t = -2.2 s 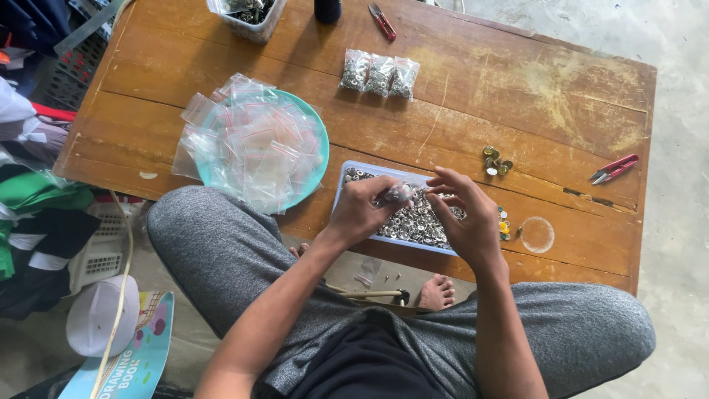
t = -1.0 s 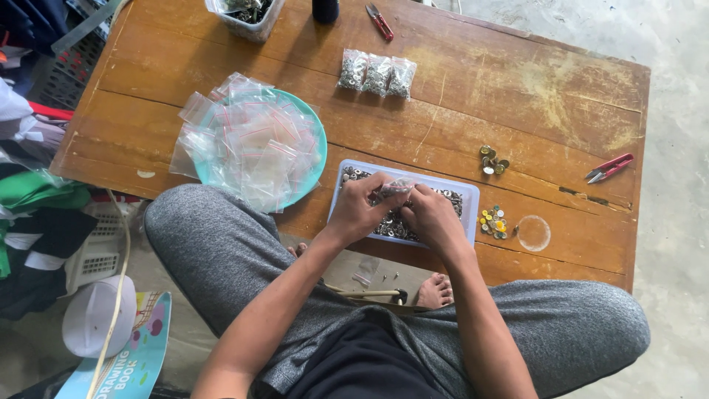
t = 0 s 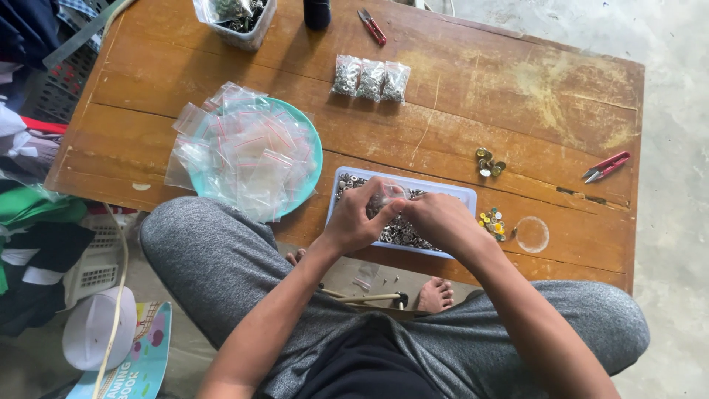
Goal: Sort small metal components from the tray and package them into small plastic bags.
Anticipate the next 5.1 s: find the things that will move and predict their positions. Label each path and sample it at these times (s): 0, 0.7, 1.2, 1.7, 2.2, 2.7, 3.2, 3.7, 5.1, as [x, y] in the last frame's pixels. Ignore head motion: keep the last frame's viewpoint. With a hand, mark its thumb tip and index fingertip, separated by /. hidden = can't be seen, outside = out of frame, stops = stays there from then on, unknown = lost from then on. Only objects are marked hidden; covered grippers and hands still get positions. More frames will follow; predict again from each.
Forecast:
small clear zip bag partly filled with metal parts: [384, 199] [390, 199] [400, 208] [401, 208] [382, 192] [370, 194] [376, 201] stops
left hand: [406, 204]/[397, 197] [402, 200]/[398, 181] [411, 213]/[411, 190] [412, 214]/[409, 196] [404, 202]/[394, 176] [393, 195]/[378, 177] [398, 200]/[386, 192] [396, 201]/[386, 193] [395, 206]/[385, 196]
right hand: [416, 217]/[410, 221] [425, 212]/[415, 209] [430, 204]/[416, 192] [431, 195]/[415, 183] [411, 208]/[412, 192] [384, 232]/[382, 204] [416, 214]/[409, 206] [383, 227]/[383, 210] [411, 221]/[405, 218]

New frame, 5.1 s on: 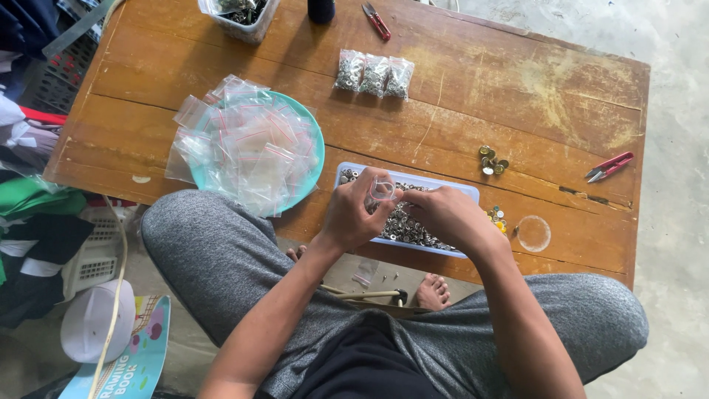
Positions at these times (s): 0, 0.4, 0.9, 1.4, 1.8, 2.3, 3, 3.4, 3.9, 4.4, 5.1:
small clear zip bag partly filled with metal parts: [381, 193] [384, 194] [387, 196] [389, 197] [390, 199] [392, 205] [391, 205] [393, 205] [393, 200] [390, 205] [389, 210]
left hand: [398, 196]/[389, 186] [398, 197]/[391, 188] [396, 202]/[395, 190] [401, 203]/[395, 191] [402, 203]/[396, 193] [416, 214]/[401, 198] [415, 214]/[400, 197] [412, 213]/[402, 195] [409, 208]/[409, 189] stops
right hand: [414, 212]/[408, 209] [414, 203]/[413, 203] [424, 202]/[412, 196] [414, 206]/[415, 195] [420, 200]/[414, 183] [413, 203]/[408, 193] [409, 205]/[402, 190] [408, 205]/[403, 194] [417, 192]/[417, 181] [410, 197]/[411, 188] [411, 195]/[412, 191]

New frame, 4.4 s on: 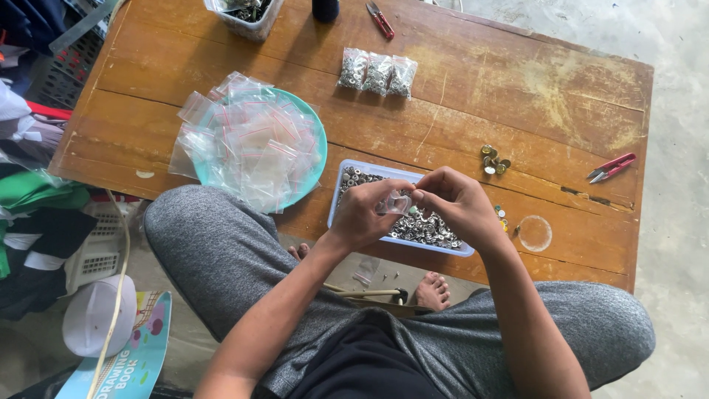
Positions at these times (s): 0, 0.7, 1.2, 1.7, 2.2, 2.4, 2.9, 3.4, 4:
small clear zip bag partly filled with metal parts: [393, 204] [392, 209] [393, 208] [394, 213] [400, 216] [400, 218] [400, 217] [397, 208] [398, 207]
left hand: [409, 204]/[417, 188] [409, 203]/[412, 188] [409, 203]/[410, 189] [411, 205]/[412, 191] [413, 209]/[416, 197] [416, 207]/[417, 197] [416, 209]/[415, 200] [416, 203]/[416, 196] [417, 213]/[406, 200]
right hand: [413, 196]/[414, 187] [414, 194]/[415, 190] [412, 196]/[414, 184] [412, 195]/[410, 184] [418, 199]/[413, 191] [417, 199]/[412, 192] [416, 200]/[409, 194] [414, 200]/[402, 193] [430, 195]/[415, 180]

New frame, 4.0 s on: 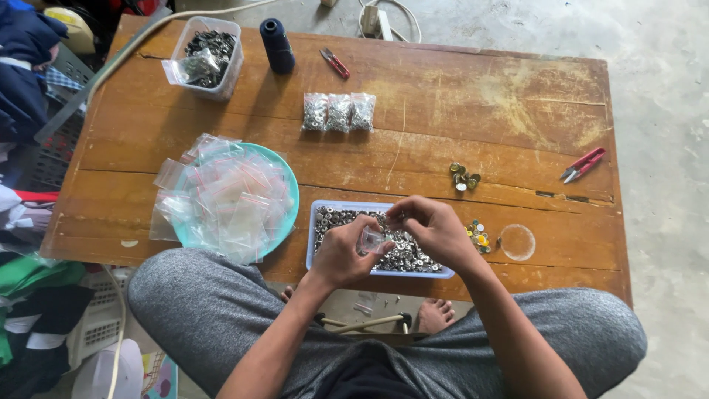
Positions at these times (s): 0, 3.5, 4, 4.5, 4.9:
small clear zip bag partly filled with metal parts: [372, 241] [370, 236] [371, 235] [367, 236] [353, 224]
left hand: [391, 244]/[379, 232] [393, 236]/[379, 236] [394, 237]/[379, 237] [391, 236]/[377, 234] [379, 229]/[363, 225]

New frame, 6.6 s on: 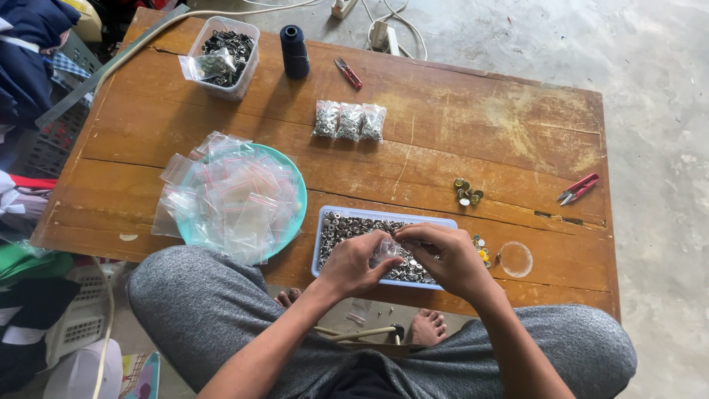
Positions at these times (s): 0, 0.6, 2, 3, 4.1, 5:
small clear zip bag partly filled with metal parts: [385, 252] [371, 246] [387, 256] [382, 249] [379, 243] [386, 254]
left hand: [403, 261]/[392, 248] [391, 249]/[382, 247] [400, 266]/[393, 253] [398, 256]/[388, 249] [383, 254]/[384, 237] [396, 260]/[396, 249]
right hand: [407, 246]/[397, 234] [414, 251]/[406, 248] [407, 251]/[398, 237] [411, 253]/[406, 245] [406, 247]/[401, 246] [408, 249]/[397, 241]

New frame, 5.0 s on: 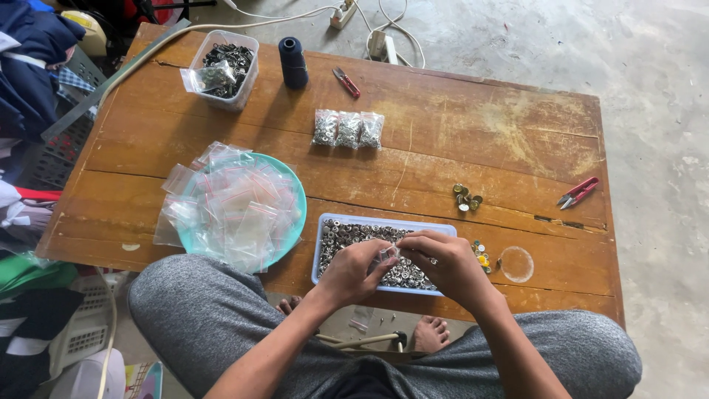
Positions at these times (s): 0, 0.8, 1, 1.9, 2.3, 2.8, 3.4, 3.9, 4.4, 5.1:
small clear zip bag partly filled with metal parts: [384, 257] [379, 254] [374, 252] [377, 243] [378, 246] [368, 238] [373, 248] [376, 247] [381, 255] [375, 247]
left hand: [395, 263]/[395, 252] [393, 257]/[392, 253] [391, 253]/[391, 246] [393, 258]/[387, 230] [395, 257]/[389, 246] [385, 242]/[378, 241] [395, 254]/[385, 248] [397, 258]/[384, 248] [400, 264]/[388, 249] [391, 258]/[384, 242]
right hand: [406, 252]/[395, 244] [416, 259]/[404, 249] [414, 258]/[406, 244] [401, 261]/[398, 240] [403, 248]/[399, 234] [404, 248]/[395, 238] [404, 248]/[397, 240] [399, 244]/[393, 239] [403, 238]/[392, 230] [398, 260]/[392, 255]

